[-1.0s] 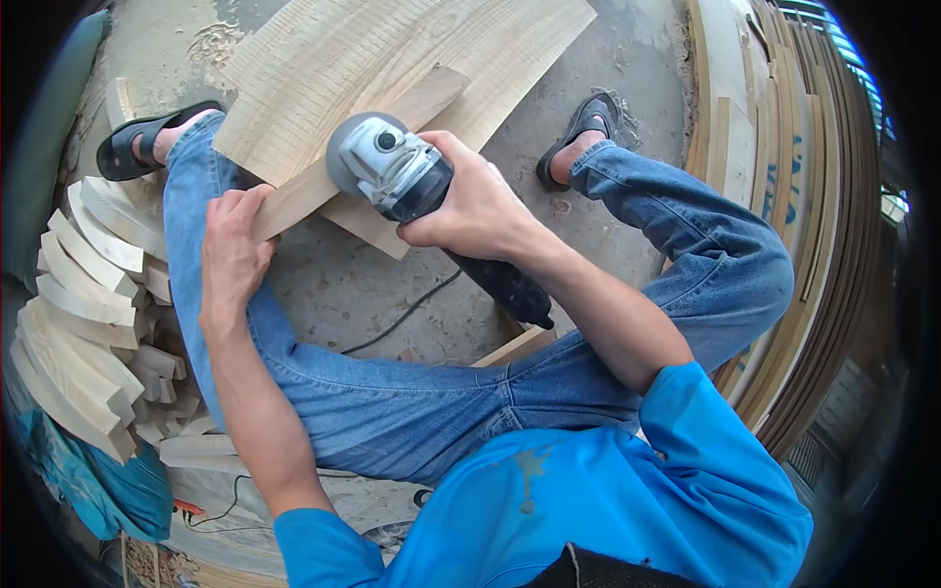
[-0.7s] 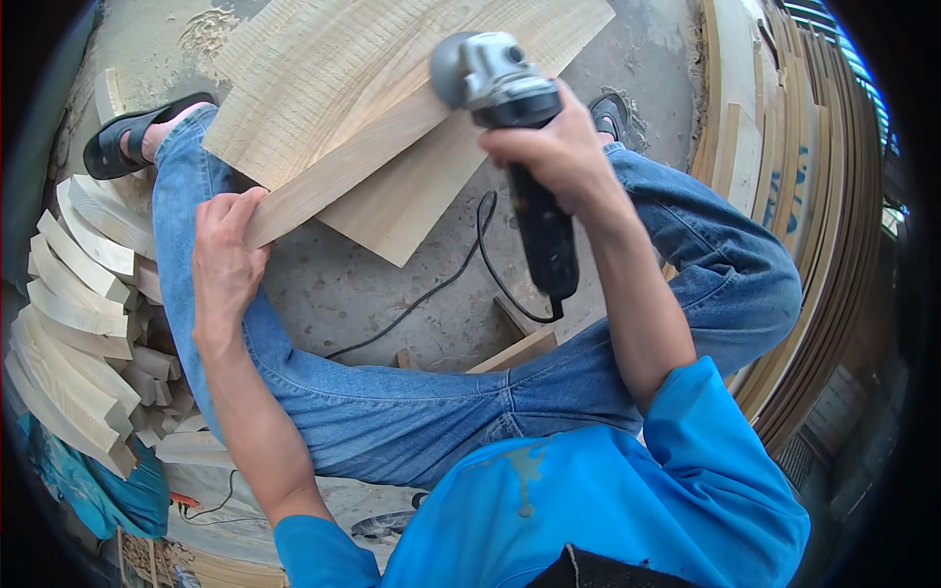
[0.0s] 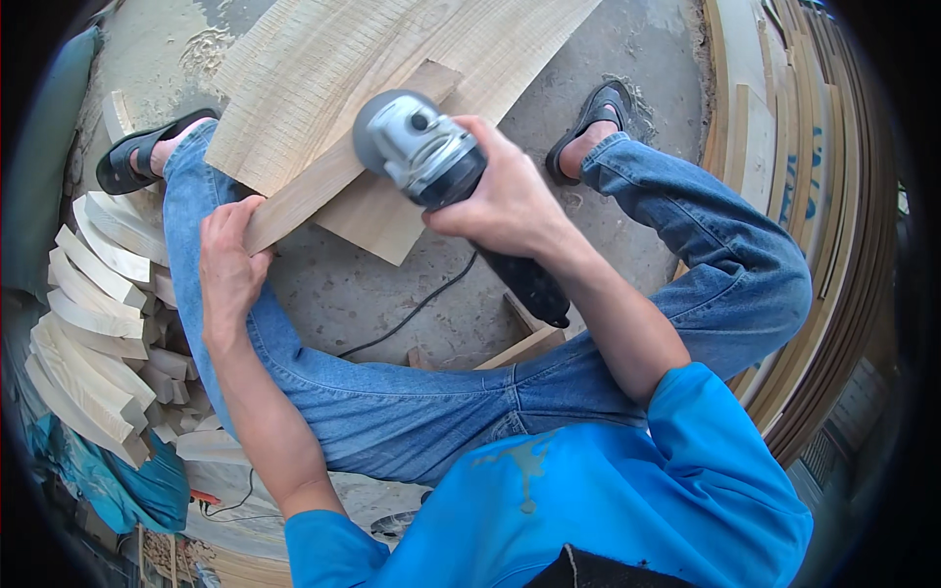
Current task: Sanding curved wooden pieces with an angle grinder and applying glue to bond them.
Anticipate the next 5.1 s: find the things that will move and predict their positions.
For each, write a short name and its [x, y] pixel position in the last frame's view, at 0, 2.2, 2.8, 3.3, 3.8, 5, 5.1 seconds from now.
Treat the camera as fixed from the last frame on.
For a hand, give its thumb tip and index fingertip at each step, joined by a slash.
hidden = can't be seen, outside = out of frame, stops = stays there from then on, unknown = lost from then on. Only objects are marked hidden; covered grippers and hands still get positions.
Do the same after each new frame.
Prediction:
black and silver angle grinder: [462, 200] [776, 344] [786, 310] [807, 292] [808, 271] [805, 231] [808, 223]
curved light wooden piece: [347, 156] [388, 105] [345, 136] [167, 422] [152, 457] [144, 436] [144, 436]
left hand: [263, 251]/[260, 199] [386, 136]/[434, 81] [334, 233]/[299, 205] [238, 432]/[210, 399] [151, 462]/[150, 447] [171, 452]/[170, 446] [215, 442]/[214, 436]
right hand: [442, 210]/[452, 129] [847, 365]/[856, 340] [848, 335]/[840, 282] [830, 322]/[853, 285] [870, 301]/[864, 253] [873, 264]/[867, 213] [878, 263]/[869, 208]

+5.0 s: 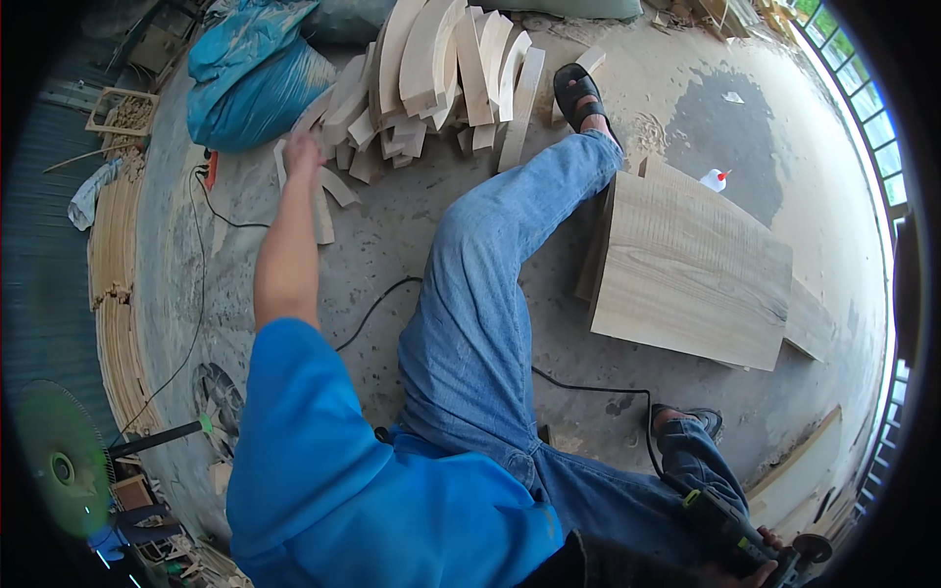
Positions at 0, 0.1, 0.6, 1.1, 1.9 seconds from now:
black and silver angle grinder: [744, 539] [751, 533] [764, 506] [768, 479] [713, 356]
left hand: [313, 133]/[314, 132] [336, 186]/[335, 184] [390, 498]/[388, 496] [506, 263]/[516, 236] [639, 384]/[670, 343]
right hand: [772, 576]/[787, 553] [777, 574]/[792, 548] [834, 493]/[837, 462] [803, 471]/[803, 443] outside

